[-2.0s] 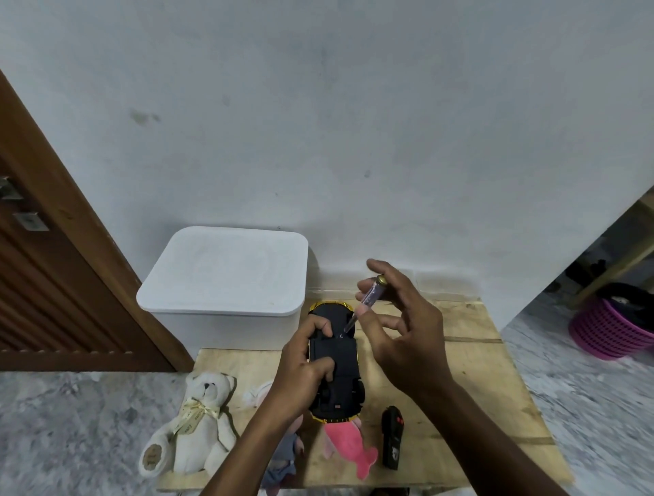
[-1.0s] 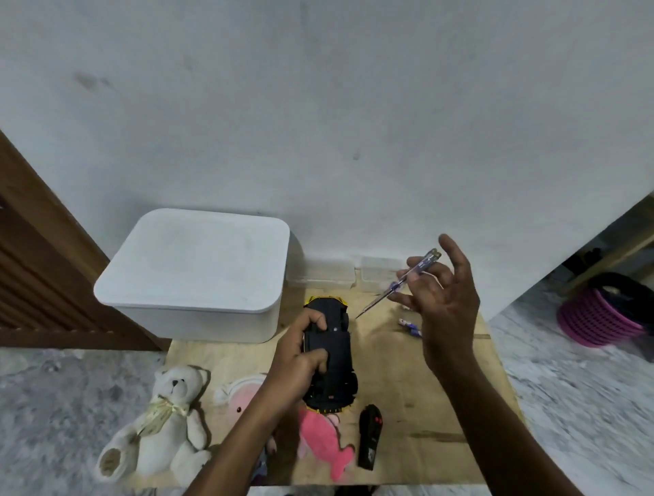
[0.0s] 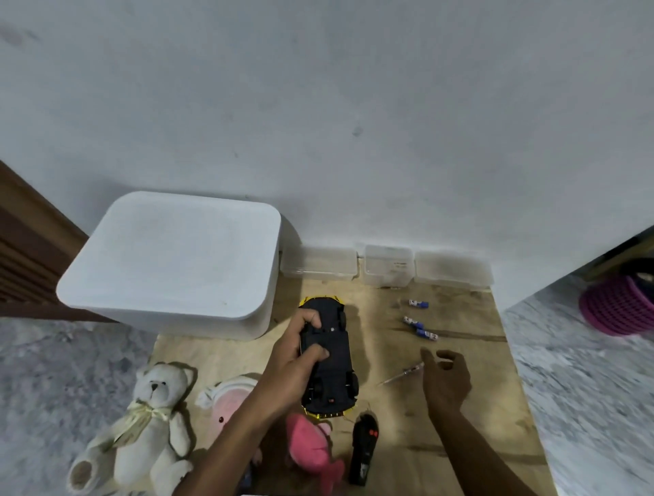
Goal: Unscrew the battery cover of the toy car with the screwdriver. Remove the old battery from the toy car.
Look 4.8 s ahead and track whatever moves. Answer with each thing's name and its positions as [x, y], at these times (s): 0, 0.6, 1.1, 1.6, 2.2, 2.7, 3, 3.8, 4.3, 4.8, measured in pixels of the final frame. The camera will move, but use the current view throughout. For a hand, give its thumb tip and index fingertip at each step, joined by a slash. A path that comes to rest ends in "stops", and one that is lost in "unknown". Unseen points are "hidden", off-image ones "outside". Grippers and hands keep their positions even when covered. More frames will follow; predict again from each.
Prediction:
black and yellow toy car: [327, 357] [322, 375] [320, 386] [321, 388] [310, 388] [297, 386] [294, 385] [301, 380] [306, 377] [296, 376]
clear-handled screwdriver: [407, 371] outside stops
black battery cover: [329, 351] [321, 366] [321, 374] [321, 376] [313, 381] [382, 359] [368, 381] [352, 400] stops
blue and white battery: hidden hidden hidden hidden hidden [299, 396] [296, 394] [303, 388] [311, 388] [310, 378]
left hand: [322, 352]/[321, 333] [315, 377]/[318, 327] [303, 408]/[319, 334] [303, 408]/[319, 333] [287, 409]/[304, 329] [292, 388]/[293, 329] [287, 378]/[289, 328] [279, 365]/[291, 319] [289, 365]/[288, 312] [287, 365]/[273, 306]
right hand: [424, 351]/[435, 354] [328, 354]/[330, 337] [326, 353]/[330, 357] [331, 353]/[324, 345] [320, 366]/[311, 363] [401, 358]/[389, 347] [385, 378]/[371, 369] [372, 351]/[369, 341] [322, 394]/[324, 371] [316, 384]/[322, 370]

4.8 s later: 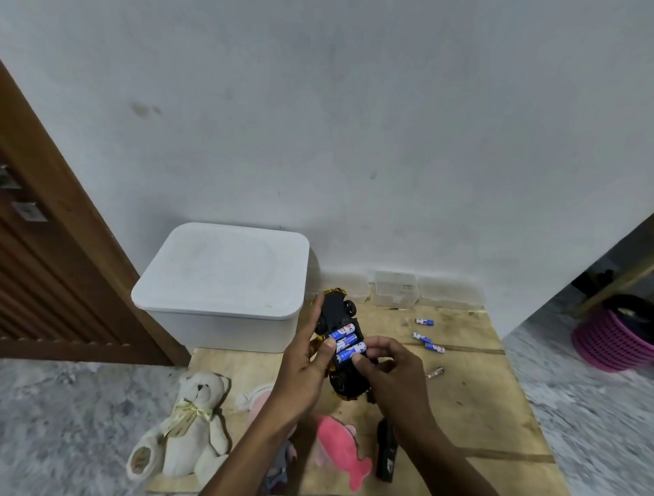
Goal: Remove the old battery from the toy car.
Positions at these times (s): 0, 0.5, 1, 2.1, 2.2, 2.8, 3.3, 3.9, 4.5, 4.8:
blue and white battery: [352, 352] [378, 339] [373, 345] [390, 351] [392, 351] hidden hidden hidden [390, 360] [413, 372]
blue and white battery: [346, 342] [334, 348] [335, 349] [368, 325] [383, 322] hidden hidden hidden [393, 352] [414, 363]
blue and white battery: [342, 331] [332, 338] [331, 339] [334, 337] [333, 338] [334, 340] [334, 336] [337, 329] [392, 341] [413, 353]
left hand: [336, 337]/[325, 291] [316, 334]/[314, 295] [316, 335]/[321, 293] [315, 333]/[319, 293] [313, 334]/[317, 293] [316, 334]/[321, 295] [316, 334]/[316, 295] [310, 327]/[317, 288] [303, 325]/[319, 290] [329, 327]/[339, 305]
right hand: [356, 357]/[361, 345] [384, 330]/[380, 323] [341, 354]/[337, 337] [368, 324]/[365, 310] [387, 320]/[381, 293] [352, 331]/[356, 340] [341, 339]/[343, 328] [342, 324]/[352, 325] [384, 306]/[380, 328] [405, 315]/[400, 334]

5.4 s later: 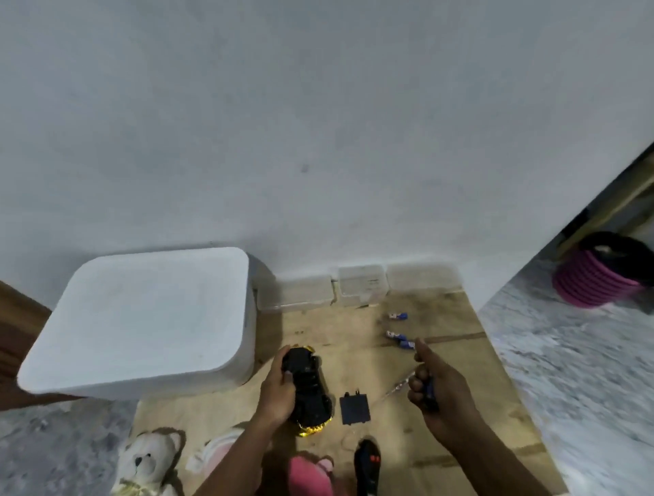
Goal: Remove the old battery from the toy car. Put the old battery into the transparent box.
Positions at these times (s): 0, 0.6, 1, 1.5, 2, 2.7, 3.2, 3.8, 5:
black and yellow toy car: [308, 390] [335, 351] stops
blue and white battery: [429, 394] hidden hidden hidden hidden [445, 298] [419, 282] [413, 276] [413, 276]
blue and white battery: hidden hidden hidden hidden hidden [460, 288] [432, 273] hidden hidden
blue and white battery: hidden hidden hidden hidden hidden [463, 291] [436, 270] hidden hidden
transparent lidded box: [424, 278] [424, 278] [428, 271] [426, 271] [434, 268] [433, 270] [432, 270] [430, 270] [423, 277]
left hand: [293, 370]/[298, 347] [382, 304]/[393, 289] [429, 291]/[425, 280] [429, 287]/[422, 276] [418, 275]/[423, 267] [420, 255]/[421, 250] [420, 254]/[421, 248] [425, 283]/[424, 279] [304, 329]/[310, 323]
right hand: [411, 344]/[412, 357] [439, 292]/[446, 285] [442, 287]/[444, 273] [445, 297]/[443, 285] [452, 274]/[457, 257] [453, 276]/[450, 273] [450, 261]/[442, 263] [451, 289]/[439, 277] [389, 345]/[384, 313]

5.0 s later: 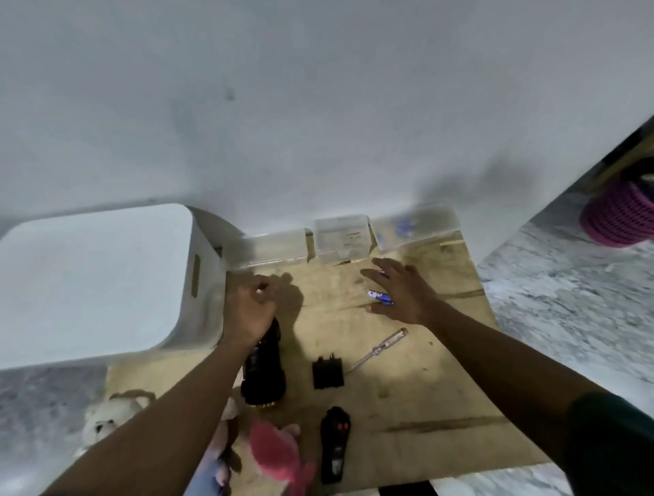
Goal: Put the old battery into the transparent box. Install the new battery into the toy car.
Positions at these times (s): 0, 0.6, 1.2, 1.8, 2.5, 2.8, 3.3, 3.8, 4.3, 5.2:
black and yellow toy car: [264, 363] [263, 360] [274, 347] [268, 363] [225, 403] [227, 392] [234, 386] [223, 400] [213, 417] [216, 408]
blue and white battery: [382, 274] [371, 283] [392, 276] [298, 326] [260, 350] [261, 349] [269, 344] [265, 342] [252, 354] [241, 356]
blue and white battery: [379, 297] hidden hidden hidden [290, 369] [288, 374] [302, 375] [305, 372] [291, 387] [273, 385]
left hand: [269, 294]/[276, 287] [258, 326]/[250, 314] [261, 311]/[266, 306] [251, 313]/[257, 302] [224, 331]/[233, 311] [236, 349]/[239, 304] [231, 337]/[236, 307] [225, 338]/[221, 299] [217, 350]/[212, 310] [210, 358]/[205, 318]
right hand: [368, 307]/[366, 271] [366, 287]/[372, 279] [378, 269]/[377, 275] [294, 323]/[292, 318] [257, 357]/[261, 346] [258, 358]/[265, 353] [267, 354]/[272, 350] [266, 350]/[274, 334] [253, 364]/[263, 357] [269, 373]/[278, 370]

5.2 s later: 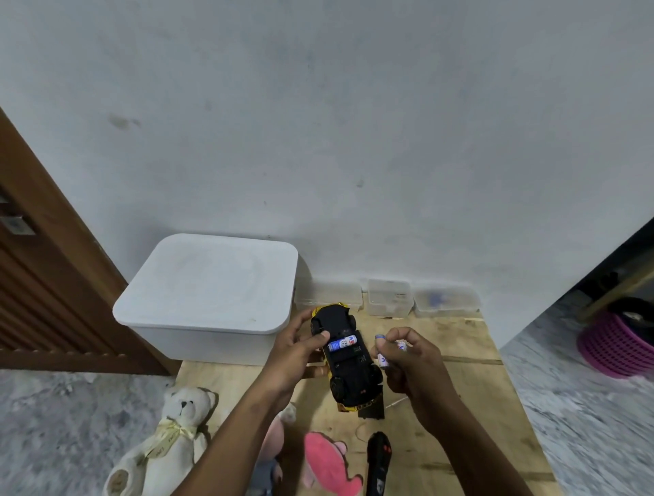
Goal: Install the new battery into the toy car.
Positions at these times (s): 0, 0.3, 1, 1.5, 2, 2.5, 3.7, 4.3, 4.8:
black and yellow toy car: [346, 356] [346, 358] [344, 358] [342, 357] [338, 353] [331, 351] [338, 351] [338, 343] [326, 348]
blue and white battery: [342, 343] [343, 344] [343, 345] [343, 343] [335, 338] [328, 337] [337, 338] [337, 330] [324, 336]
blue and white battery: [381, 351] [375, 346] [348, 355] [345, 353] [338, 349] [331, 347] [339, 348] [338, 340] [324, 346]
blue and white battery: [401, 346] [388, 350] [366, 361] [366, 360] [375, 343] [357, 347] [341, 359] [340, 349] [326, 356]
left hand: [329, 334]/[325, 309] [329, 336]/[326, 311] [332, 335]/[327, 307] [330, 335]/[324, 307] [321, 330]/[318, 305] [314, 329]/[313, 306] [322, 329]/[321, 305] [323, 329]/[319, 301] [309, 336]/[307, 308]
right hand: [379, 344]/[384, 343] [365, 354]/[357, 338] [336, 356]/[335, 347] [337, 356]/[339, 348] [364, 346]/[351, 335] [352, 351]/[358, 332] [352, 359]/[355, 363] [394, 335]/[390, 334] [370, 412]/[374, 386]

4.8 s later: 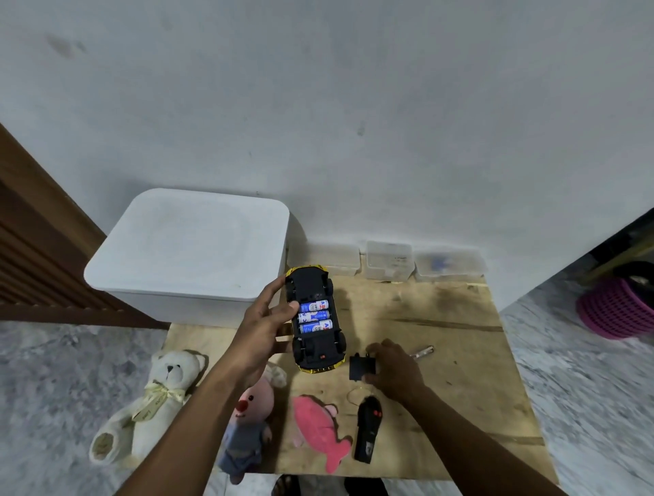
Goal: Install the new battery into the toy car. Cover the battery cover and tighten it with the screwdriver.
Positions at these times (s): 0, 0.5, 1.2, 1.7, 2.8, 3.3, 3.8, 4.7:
black and yellow toy car: [316, 318] [316, 322] [317, 321] [322, 333] [321, 336] [320, 336] [316, 333] [313, 329]
black battery cover: [362, 367] [362, 370] [374, 298] [315, 343] [315, 340] [314, 341] [307, 338] [304, 330]
right hand: [363, 377]/[368, 351] [367, 370]/[367, 356] [394, 290]/[388, 282] [339, 320]/[326, 310] [341, 314]/[323, 306] [335, 316]/[321, 305] [321, 326]/[331, 291] [325, 311]/[333, 301]

